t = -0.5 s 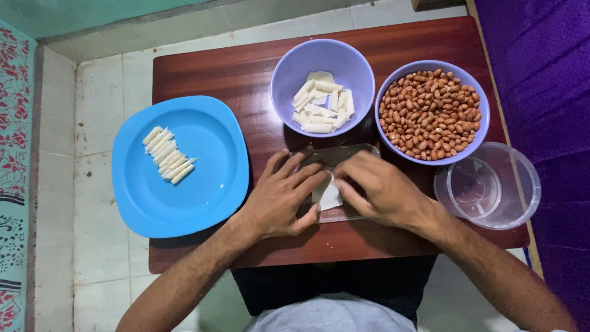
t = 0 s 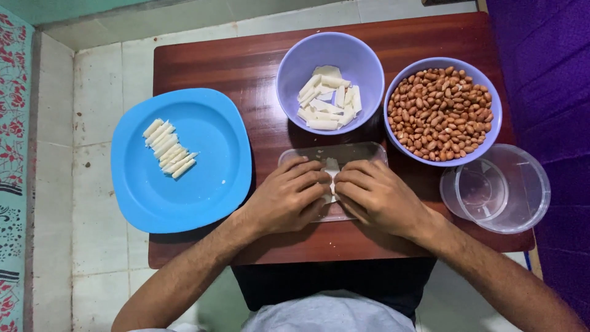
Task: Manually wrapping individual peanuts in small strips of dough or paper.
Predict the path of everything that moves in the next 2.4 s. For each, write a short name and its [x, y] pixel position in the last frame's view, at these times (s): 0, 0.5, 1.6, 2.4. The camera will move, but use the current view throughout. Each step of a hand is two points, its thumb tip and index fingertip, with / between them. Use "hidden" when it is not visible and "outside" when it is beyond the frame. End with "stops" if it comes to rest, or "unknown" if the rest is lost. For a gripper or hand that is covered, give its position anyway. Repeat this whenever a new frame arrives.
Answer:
left hand: [326, 198]/[329, 188] [329, 203]/[324, 198] [327, 199]/[324, 196] [327, 192]/[319, 195]

